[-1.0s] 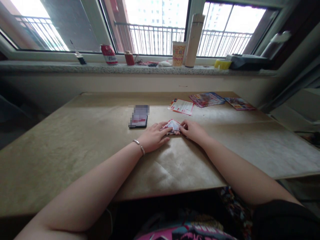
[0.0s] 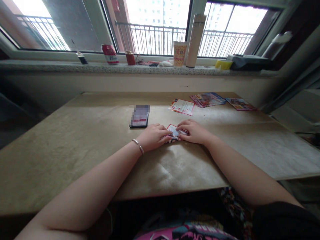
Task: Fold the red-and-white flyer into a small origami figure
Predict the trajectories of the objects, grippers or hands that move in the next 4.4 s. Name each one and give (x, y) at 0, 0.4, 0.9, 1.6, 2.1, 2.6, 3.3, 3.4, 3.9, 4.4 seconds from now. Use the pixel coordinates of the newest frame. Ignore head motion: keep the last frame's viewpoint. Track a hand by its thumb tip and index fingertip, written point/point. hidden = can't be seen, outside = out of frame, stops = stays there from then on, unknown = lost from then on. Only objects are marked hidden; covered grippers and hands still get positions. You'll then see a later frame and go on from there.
left hand: (171, 138)/(172, 135) (172, 140)/(175, 133) (171, 138)/(172, 131) (167, 133)/(169, 123) (167, 126)/(170, 124) (168, 125)/(168, 122) (168, 126)/(168, 123) (168, 126)/(167, 122) (166, 124)/(166, 122) (167, 133)/(166, 122)
right hand: (179, 136)/(176, 131) (179, 135)/(175, 130) (177, 132)/(176, 127) (177, 130)/(176, 126) (172, 131)/(172, 126) (173, 129)/(172, 126) (172, 126)/(171, 126) (171, 125)/(169, 124) (167, 123)/(167, 123) (170, 124)/(170, 124)

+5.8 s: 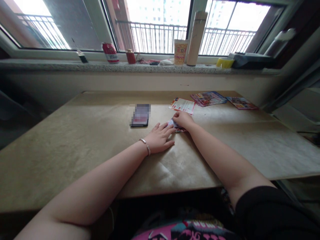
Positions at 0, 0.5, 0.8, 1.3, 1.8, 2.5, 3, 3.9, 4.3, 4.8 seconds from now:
right hand: (174, 119)/(174, 120) (174, 119)/(174, 120) (174, 119)/(174, 120) (176, 129)/(178, 126) (175, 131)/(178, 127) (181, 133)/(188, 129) (187, 133)/(193, 130) (197, 131)/(200, 130) (180, 125)/(181, 125) (179, 126)/(180, 126)

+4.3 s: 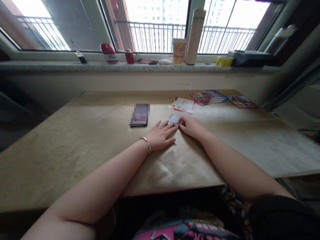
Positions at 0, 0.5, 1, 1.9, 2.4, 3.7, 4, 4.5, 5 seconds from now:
left hand: (176, 140)/(177, 128) (171, 137)/(174, 130) (161, 132)/(157, 136) (154, 134)/(154, 137) (163, 129)/(165, 127) (166, 132)/(169, 131) (168, 130)/(166, 129) stops
right hand: (179, 125)/(180, 125) (178, 125)/(179, 125) (178, 126)/(180, 126) (179, 126)/(180, 126) (180, 129)/(178, 127) (177, 129)/(174, 129) (174, 128)/(173, 128) (172, 128)/(172, 128) (176, 127)/(175, 127)

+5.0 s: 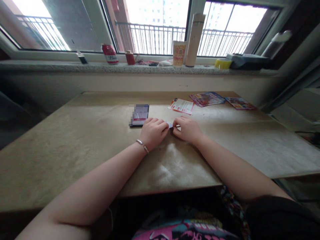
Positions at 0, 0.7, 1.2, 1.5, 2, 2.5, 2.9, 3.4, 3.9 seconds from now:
red-and-white printed flyer: (171, 126) (172, 125) (172, 125) (172, 125) (170, 125) (172, 126) (176, 125) (180, 124) (181, 125)
right hand: (176, 128)/(175, 128) (187, 125)/(185, 125) (193, 123)/(191, 122) (186, 122)/(185, 123) (174, 131)/(172, 132) (179, 130)/(178, 131) (184, 128)/(183, 129) (190, 126)/(189, 128) (191, 128)/(189, 129)

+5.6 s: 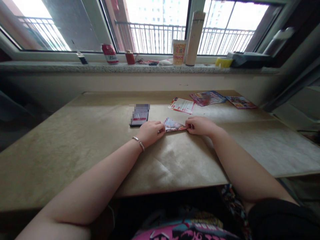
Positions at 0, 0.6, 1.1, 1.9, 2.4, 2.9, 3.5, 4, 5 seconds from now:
left hand: (164, 131)/(162, 133) (164, 133)/(163, 134) (165, 132)/(166, 123) (166, 131)/(168, 117) (164, 124)/(167, 126) (162, 120)/(166, 124) (165, 130)/(166, 125) (167, 135)/(167, 124) (171, 141)/(175, 134)
right hand: (190, 130)/(188, 130) (193, 126)/(191, 125) (181, 128)/(180, 124) (183, 124)/(181, 123) (184, 121)/(184, 121) (185, 124)/(183, 123) (184, 126)/(183, 128) (182, 131)/(181, 129) (181, 132)/(178, 131)

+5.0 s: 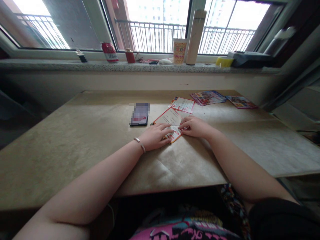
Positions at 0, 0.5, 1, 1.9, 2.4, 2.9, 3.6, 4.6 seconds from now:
left hand: (171, 141)/(175, 133) (172, 149)/(173, 132) (170, 139)/(170, 138) (164, 131)/(162, 133) (164, 129)/(162, 131) (167, 128)/(168, 129) (166, 132)/(170, 130) (166, 131)/(169, 129)

